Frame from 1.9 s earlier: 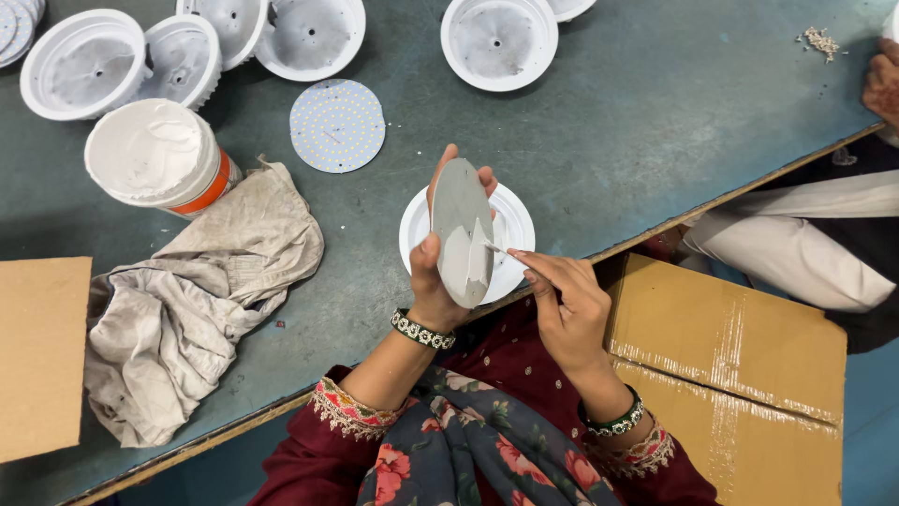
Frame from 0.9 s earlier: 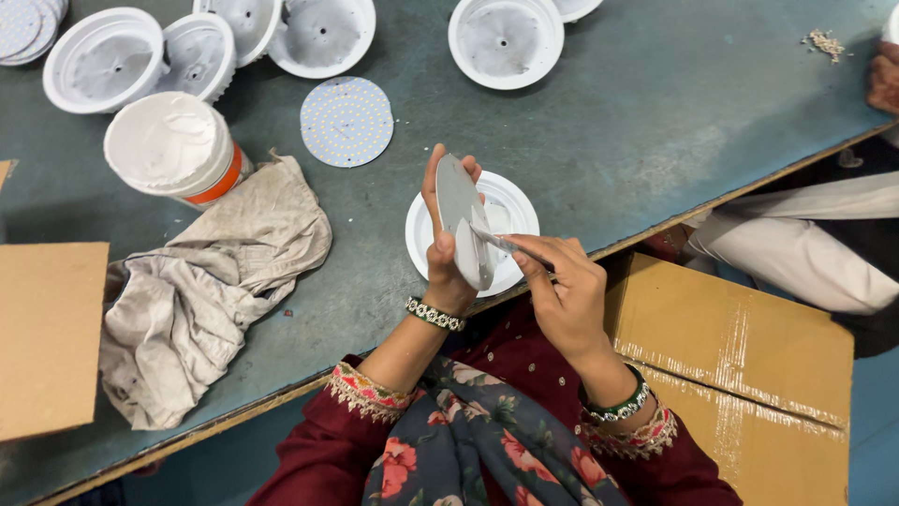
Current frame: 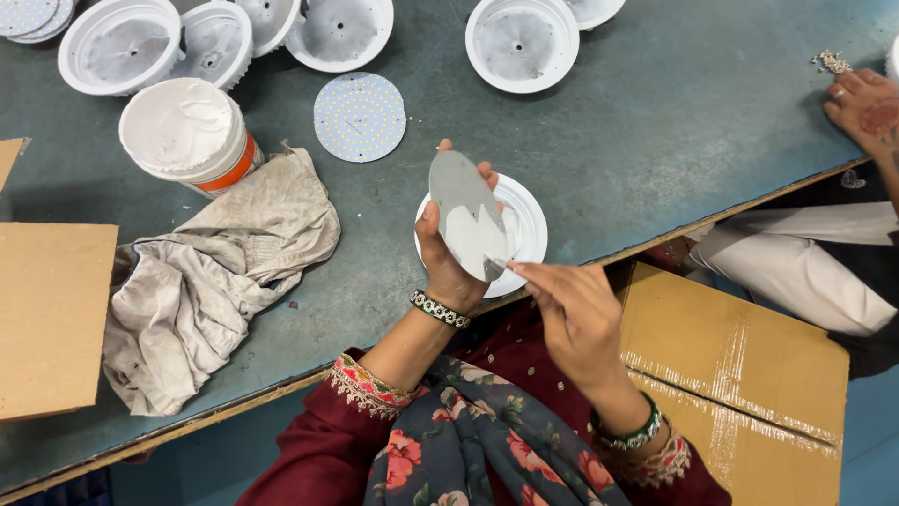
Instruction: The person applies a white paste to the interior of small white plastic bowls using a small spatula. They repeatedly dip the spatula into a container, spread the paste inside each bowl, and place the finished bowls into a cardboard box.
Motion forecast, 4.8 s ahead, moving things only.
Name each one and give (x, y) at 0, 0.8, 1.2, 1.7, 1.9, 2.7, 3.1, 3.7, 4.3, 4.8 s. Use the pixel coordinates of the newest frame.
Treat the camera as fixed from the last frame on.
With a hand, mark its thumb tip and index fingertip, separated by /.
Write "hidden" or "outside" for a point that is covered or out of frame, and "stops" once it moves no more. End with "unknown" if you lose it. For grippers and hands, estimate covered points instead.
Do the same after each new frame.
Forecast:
small metal spatula: (508, 264) (504, 218) (533, 217) (539, 215) (527, 221) (471, 250) (522, 235) (509, 266) (545, 236) (520, 251)
round LED board: (468, 216) (494, 242) (482, 236) (492, 249) (491, 245) (470, 233) (461, 235) (468, 247) (422, 212) (330, 202)
left hand: (427, 205)/(445, 149) (465, 256)/(488, 167) (451, 254)/(481, 162) (473, 274)/(492, 174) (483, 266)/(488, 172) (438, 214)/(455, 167) (407, 200)/(476, 171) (415, 204)/(481, 175) (364, 177)/(425, 143) (260, 183)/(317, 136)
right hand: (533, 282)/(520, 268) (518, 244)/(504, 219) (544, 240)/(541, 220) (540, 222)/(545, 204) (526, 227)/(528, 207) (488, 273)/(479, 251) (546, 257)/(526, 244) (536, 286)/(514, 273) (581, 281)/(595, 278) (531, 270)/(520, 235)

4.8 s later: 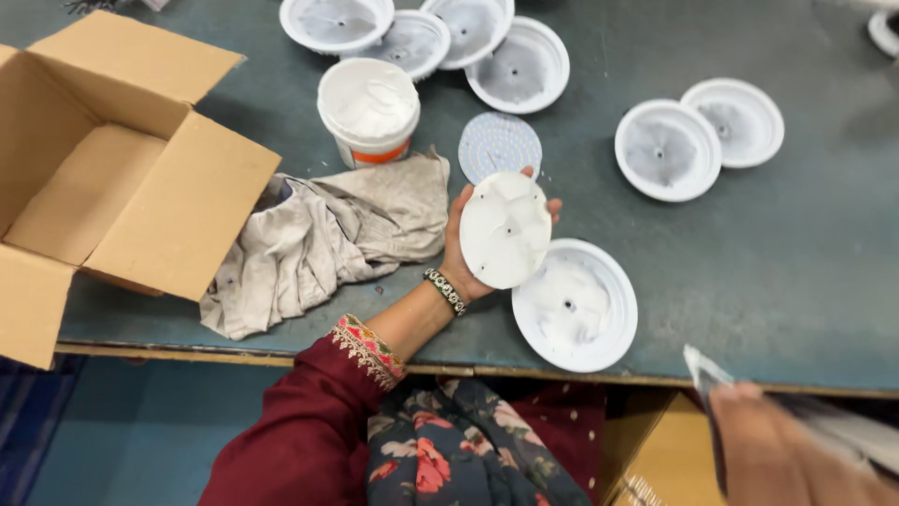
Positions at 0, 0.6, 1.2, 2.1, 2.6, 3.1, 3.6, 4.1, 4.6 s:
small metal spatula: (712, 379) (424, 80) (398, 104) (427, 112) (551, 104) (549, 184) (535, 219) (529, 204) (516, 215)
round LED board: (506, 229) (501, 174) (495, 168) (502, 176) (491, 146) (499, 131) (500, 129) (502, 140) (495, 139)
left hand: (464, 186)/(527, 173) (501, 167)/(554, 159) (507, 168)/(551, 172) (501, 171)/(544, 174) (475, 164)/(529, 153) (480, 161)/(533, 149) (470, 161)/(520, 143) (480, 162)/(536, 152) (473, 163)/(522, 148)
right hand: (715, 402)/(721, 367) (458, 76)/(425, 83) (426, 105)/(399, 106) (440, 114)/(421, 102) (561, 111)/(559, 98) (558, 205)/(557, 183) (545, 246)/(538, 212) (552, 232)/(539, 204) (526, 242)/(520, 216)

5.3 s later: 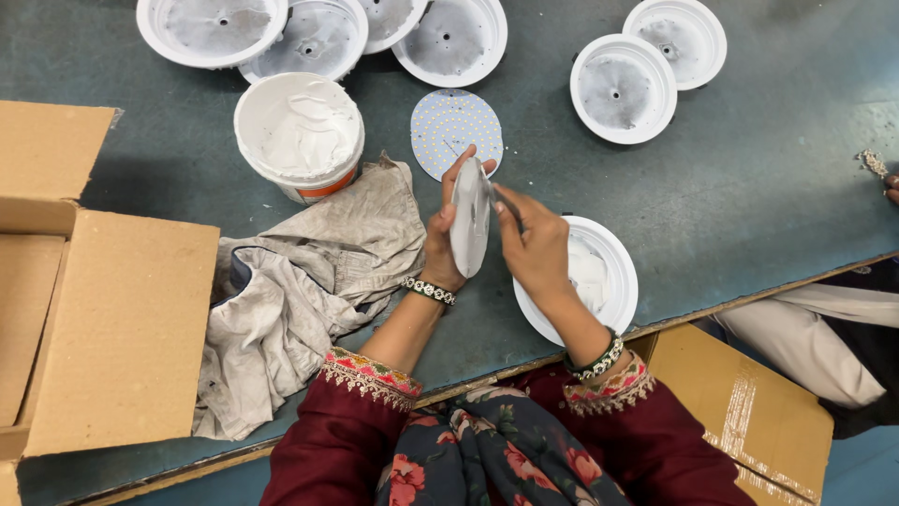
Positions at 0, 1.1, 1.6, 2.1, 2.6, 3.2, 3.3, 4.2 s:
small metal spatula: (497, 197) (617, 268) (724, 339) (756, 347) (777, 347) (695, 308) (674, 292) (625, 264)
round LED board: (469, 216) (479, 219) (598, 290) (612, 287) (836, 115) stops
white plastic bowl housing: (576, 281) (576, 281) (576, 281) (594, 281) (837, 113) stops
white plastic bowl housing: (622, 89) (622, 89) (622, 89) (622, 89) (622, 89) (597, 244) (577, 269) (551, 264)
left hand: (447, 212)/(468, 148) (438, 198)/(482, 147) (619, 335)/(638, 271) (547, 277)/(532, 253) (686, 172)/(699, 128) (584, 265)/(586, 240) (546, 222)/(532, 189) (528, 220)/(515, 218)
right hand: (500, 202)/(498, 184) (625, 284)/(626, 265) (733, 348)/(735, 335) (771, 360)/(770, 351) (790, 358)/(790, 353) (714, 318)/(714, 306) (692, 303)/(689, 289) (636, 269)/(633, 253)

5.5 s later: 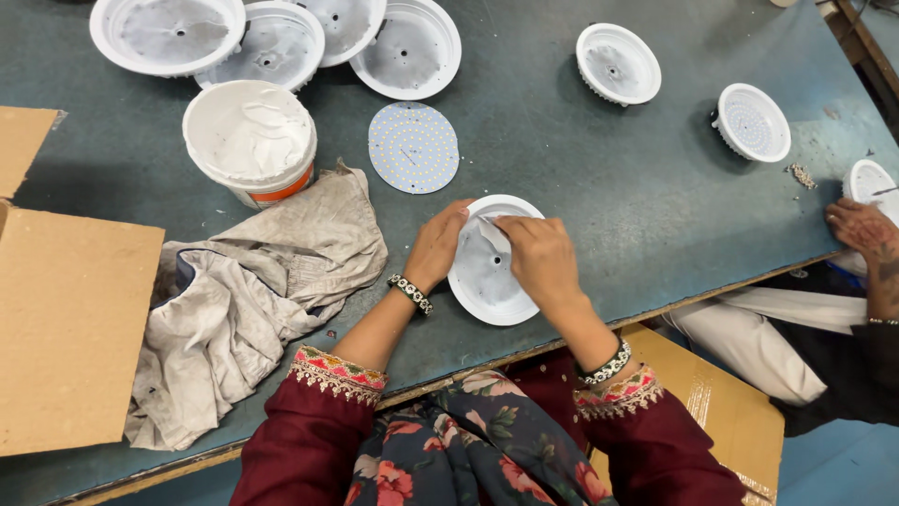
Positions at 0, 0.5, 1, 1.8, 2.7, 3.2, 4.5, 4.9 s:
small metal spatula: (494, 225) (492, 224) (516, 239) (518, 240) (270, 132) hidden (553, 204) (538, 270)
white plastic bowl housing: (501, 260) (500, 258) (499, 259) (498, 257) (501, 249) (494, 243) (506, 262) (510, 261)
right hand: (517, 238)/(500, 222) (518, 236)/(498, 223) (542, 253)/(524, 242) (537, 254)/(524, 241) (300, 110)/(271, 128) (297, 119)/(289, 135) (559, 212)/(560, 196) (547, 280)/(542, 265)

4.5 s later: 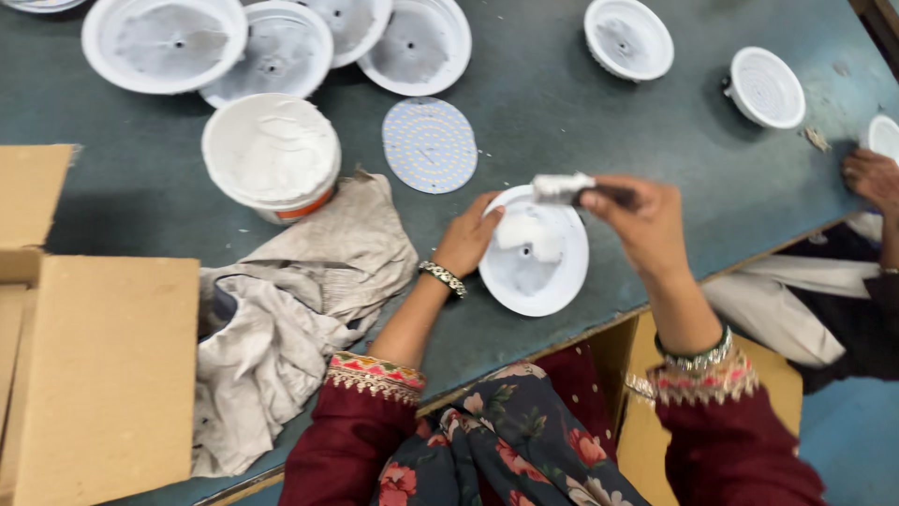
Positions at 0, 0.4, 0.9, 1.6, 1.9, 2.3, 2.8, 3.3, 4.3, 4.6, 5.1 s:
small metal spatula: (582, 191) (569, 258) (515, 264) (510, 271) (530, 268) (525, 280) (590, 253) (557, 248) (540, 237) (565, 248) (563, 251)
white plastic bowl housing: (532, 252) (541, 252) (533, 256) (532, 257) (532, 258) (532, 257) (534, 252) (548, 266) (544, 263) stops
left hand: (498, 211)/(498, 197) (494, 216)/(503, 198) (487, 213)/(497, 202) (488, 213)/(499, 201) (488, 214)/(498, 202) (487, 215)/(495, 202) (472, 269)/(457, 258) (499, 236)/(486, 227) (494, 235)/(482, 219) stops
right hand: (589, 200)/(588, 182) (579, 268)/(573, 254) (529, 288)/(511, 271) (539, 286)/(512, 277) (564, 270)/(536, 266) (552, 294)/(527, 285) (599, 258)/(592, 242) (575, 261)/(563, 246) (565, 234)/(541, 238) (592, 251)/(568, 251) (582, 260)/(563, 254)

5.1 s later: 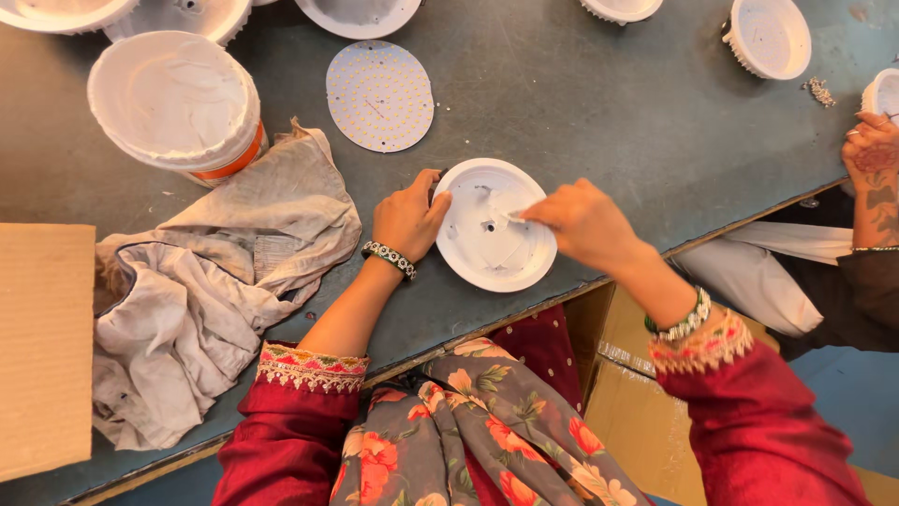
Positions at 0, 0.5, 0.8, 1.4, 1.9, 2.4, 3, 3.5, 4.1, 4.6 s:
small metal spatula: (521, 215) (527, 210) (513, 192) (551, 215) (574, 215) (578, 211) (519, 220) (536, 235) (495, 259) (513, 247)
round LED board: (379, 96) (379, 96) (379, 96) (379, 96) (384, 78) (396, 97) (464, 179) (427, 174) (429, 200) (472, 225)
left hand: (447, 194)/(438, 179) (449, 191)/(439, 173) (448, 188)/(438, 170) (447, 187)/(433, 171) (440, 114)/(388, 25) (347, 61)/(396, 8) (475, 230)/(435, 86) (371, 169)/(406, 95) (355, 171)/(402, 121) (412, 212)/(470, 129)
right hand: (541, 225)/(521, 218) (533, 213)/(526, 205) (519, 195)/(513, 189) (568, 224)/(557, 210) (583, 217)/(578, 205) (582, 220)/(580, 201) (518, 225)/(513, 203) (544, 258)/(537, 238) (535, 301)/(506, 269) (557, 271)/(539, 257)

